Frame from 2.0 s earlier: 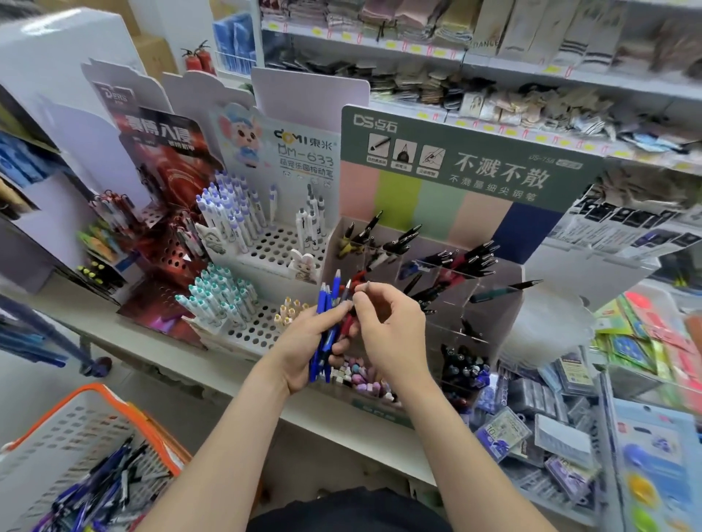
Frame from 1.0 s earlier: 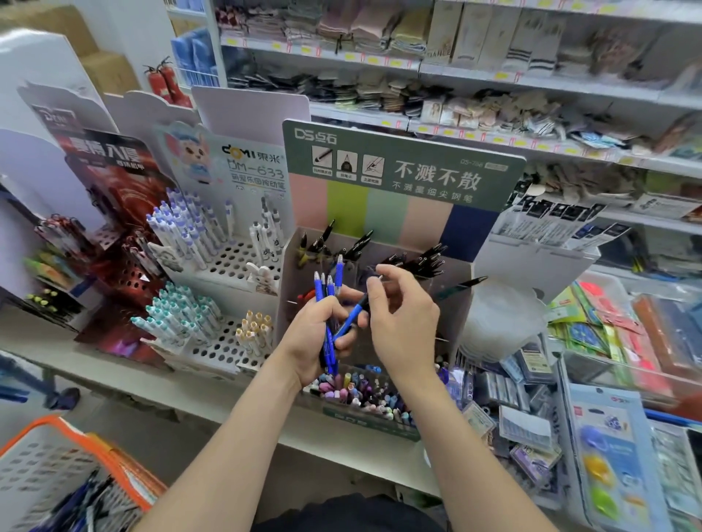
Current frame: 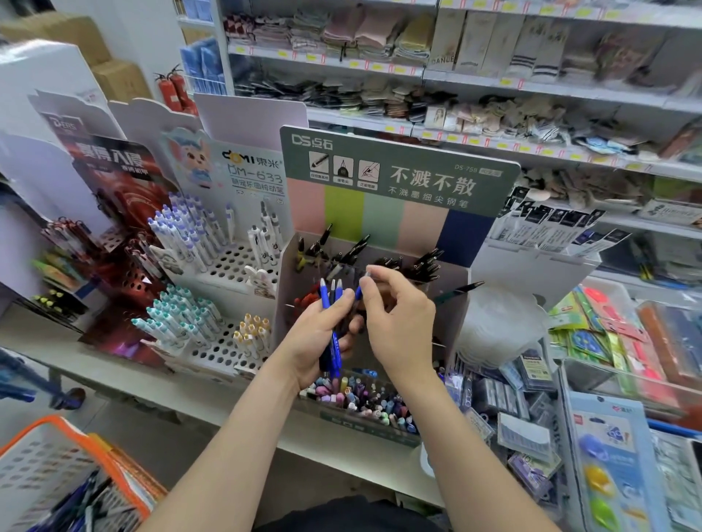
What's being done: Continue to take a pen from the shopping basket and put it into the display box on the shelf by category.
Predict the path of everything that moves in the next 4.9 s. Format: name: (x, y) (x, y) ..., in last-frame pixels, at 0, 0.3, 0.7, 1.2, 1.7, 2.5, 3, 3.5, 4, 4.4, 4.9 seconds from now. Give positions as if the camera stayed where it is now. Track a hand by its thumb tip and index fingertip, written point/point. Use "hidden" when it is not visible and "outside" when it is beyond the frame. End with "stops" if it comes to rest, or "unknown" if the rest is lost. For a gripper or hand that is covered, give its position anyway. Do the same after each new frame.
bunch of blue pens: (330, 327) (315, 336) (300, 344) (305, 341) (309, 336) hidden hidden hidden hidden hidden hidden
blue pen: (353, 298) (388, 285) (337, 303) hidden hidden hidden hidden hidden hidden hidden hidden
blue pen: hidden hidden hidden (355, 294) (333, 303) hidden hidden hidden hidden hidden hidden
teal and black pen: hidden hidden hidden hidden (306, 340) (303, 315) (315, 317) (431, 261) (455, 290) hidden hidden
left hand: (354, 291)/(366, 309) (333, 304)/(349, 321) (319, 319)/(330, 331) (320, 307)/(338, 322) (309, 307)/(320, 322) (303, 300)/(325, 304) (309, 310)/(324, 304) (347, 294)/(365, 293) (381, 300)/(398, 305) (327, 335)/(346, 334) (220, 433)/(236, 430)
right hand: (368, 281)/(365, 273) (420, 270)/(424, 266) (348, 297)/(343, 294) (380, 263)/(378, 258) (346, 300)/(340, 297) (345, 287)/(344, 280) (349, 284)/(343, 273) (465, 229)/(454, 224) (467, 281)/(464, 267) (376, 343)/(360, 345) (253, 455)/(237, 451)

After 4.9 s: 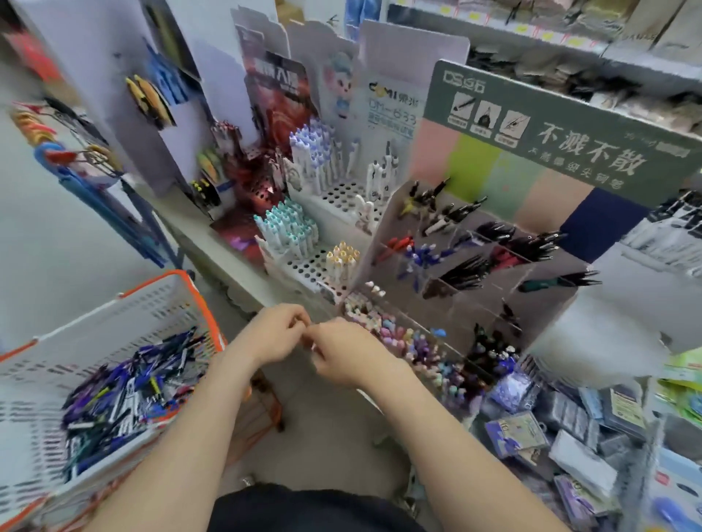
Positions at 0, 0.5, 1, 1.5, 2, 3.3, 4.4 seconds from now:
bunch of assorted pens: hidden hidden hidden hidden hidden (164, 388) (88, 348)
left hand: (297, 325)/(309, 329) (117, 370)/(134, 371) (111, 400)/(127, 398) (129, 438)/(146, 406) (144, 428)/(142, 411) (164, 405)/(160, 398) (93, 331)/(114, 353)
right hand: (320, 350)/(308, 343) (163, 381)/(164, 381) (183, 408)/(186, 388) (192, 415)/(177, 382) (190, 399)/(182, 385) (175, 401)/(165, 374) (92, 356)/(110, 347)

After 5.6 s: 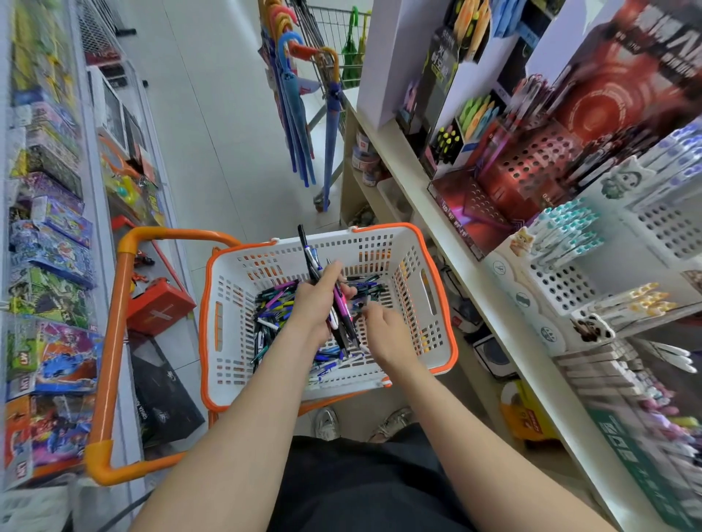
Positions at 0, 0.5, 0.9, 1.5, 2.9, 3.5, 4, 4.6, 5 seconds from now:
bunch of assorted pens: (328, 294) (352, 266) (365, 265) (363, 258) outside outside outside outside outside
left hand: (343, 264)/(346, 283) (383, 270)/(371, 266) (399, 273)/(379, 256) (389, 247)/(381, 249) outside outside outside outside outside
right hand: (370, 306)/(361, 327) (356, 298)/(339, 292) (374, 260)/(350, 254) (385, 274)/(359, 270) outside outside outside outside outside

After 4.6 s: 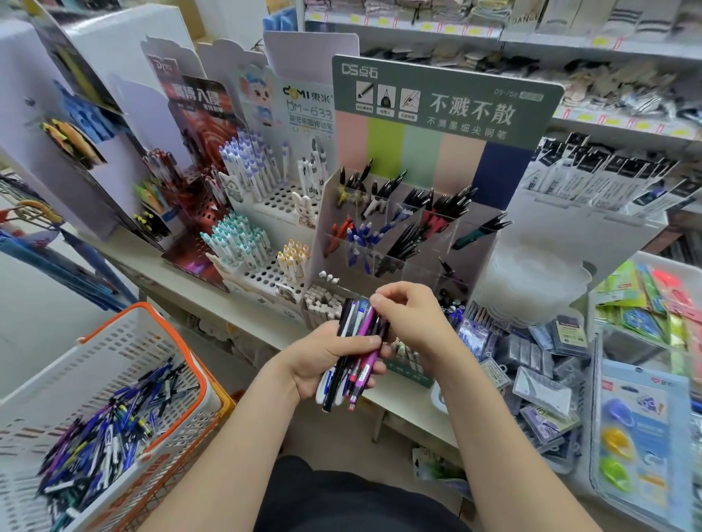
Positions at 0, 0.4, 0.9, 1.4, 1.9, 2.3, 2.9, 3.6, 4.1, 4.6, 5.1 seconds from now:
bunch of assorted pens: (351, 351) (342, 338) (346, 346) (355, 354) (353, 349) (351, 332) (348, 359) (355, 357) (350, 332) (359, 358) (349, 372)
purple pen: (364, 367) (357, 338) hidden hidden hidden hidden hidden hidden hidden hidden hidden
white pen: hidden hidden hidden (385, 310) (412, 277) (348, 353) hidden hidden hidden hidden hidden
white pen with blue end: hidden hidden hidden hidden hidden hidden hidden (425, 269) (353, 332) (363, 367) (355, 389)
left hand: (384, 344)/(393, 341) (362, 312)/(378, 321) (374, 323)/(386, 334) (384, 332)/(397, 338) (376, 323)/(400, 329) (359, 287)/(383, 306) (387, 345)/(391, 351) (391, 335)/(392, 345) (378, 296)/(378, 312) (399, 338)/(397, 348) (393, 371)/(395, 359)
right hand: (378, 295)/(376, 300) (380, 291)/(380, 281) (378, 294)/(371, 293) (395, 283)/(389, 306) (447, 263)/(440, 256) (353, 341)/(344, 331) (378, 327)/(376, 337) (462, 255)/(454, 248) (362, 356)/(361, 347) (375, 307)/(374, 300) (366, 338)/(372, 333)

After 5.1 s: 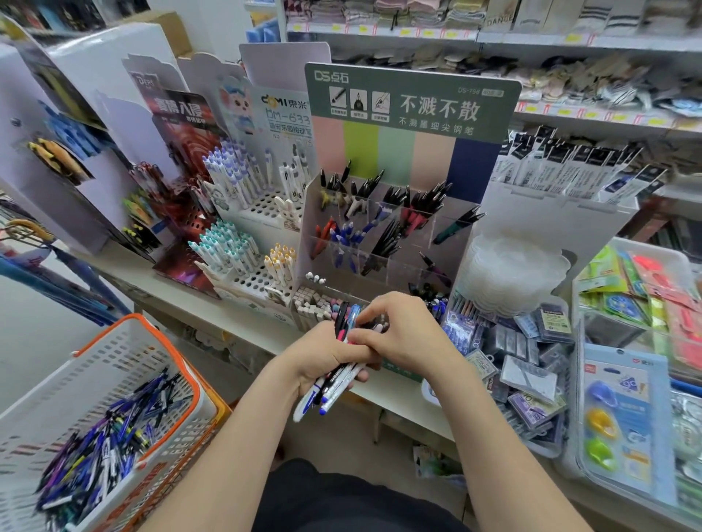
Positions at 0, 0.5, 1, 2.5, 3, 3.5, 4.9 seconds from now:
bunch of assorted pens: (335, 367) (344, 364) (334, 344) (345, 360) (337, 329) (336, 363) (338, 316)
white pen with blue end: (341, 384) (344, 386) (334, 353) (336, 379) (334, 336) hidden hidden
black pen: hidden hidden hidden (369, 317) (345, 335) (345, 375) hidden
left hand: (377, 363)/(379, 353) (379, 362)/(378, 352) (354, 300)/(363, 326) (378, 358)/(377, 357) (334, 270)/(361, 301) (363, 346)/(368, 345) (359, 288)/(358, 300)
right hand: (350, 333)/(356, 329) (361, 308)/(360, 313) (373, 280)/(373, 270) (394, 286)/(393, 275) (355, 316)/(339, 307) (358, 310)/(345, 302) (361, 302)/(355, 304)

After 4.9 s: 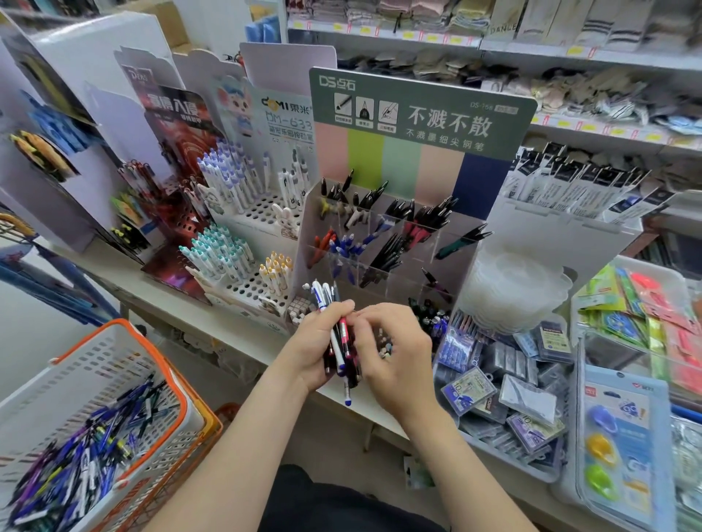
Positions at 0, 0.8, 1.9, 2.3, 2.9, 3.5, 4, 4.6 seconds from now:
bunch of assorted pens: (337, 335) (349, 277) (370, 251) (373, 255) (377, 252) (292, 258) (269, 277) (306, 269)
pink-grip pen: (346, 338) (400, 233) (427, 220) hidden hidden hidden hidden hidden
white and blue pen: hidden hidden hidden hidden (390, 248) (325, 255) (309, 285) hidden
left hand: (360, 306)/(358, 318) (374, 247)/(372, 262) (389, 222)/(390, 231) (389, 212)/(393, 233) (398, 213)/(407, 246) (310, 230)/(303, 242) (289, 246)/(287, 265) (325, 233)/(339, 248)
right hand: (362, 323)/(356, 325) (434, 206)/(428, 203) (431, 220)/(425, 193) (425, 207)/(421, 201) (391, 258)/(384, 241) (346, 261)/(334, 235) (321, 285)/(313, 272) (340, 258)/(335, 241)

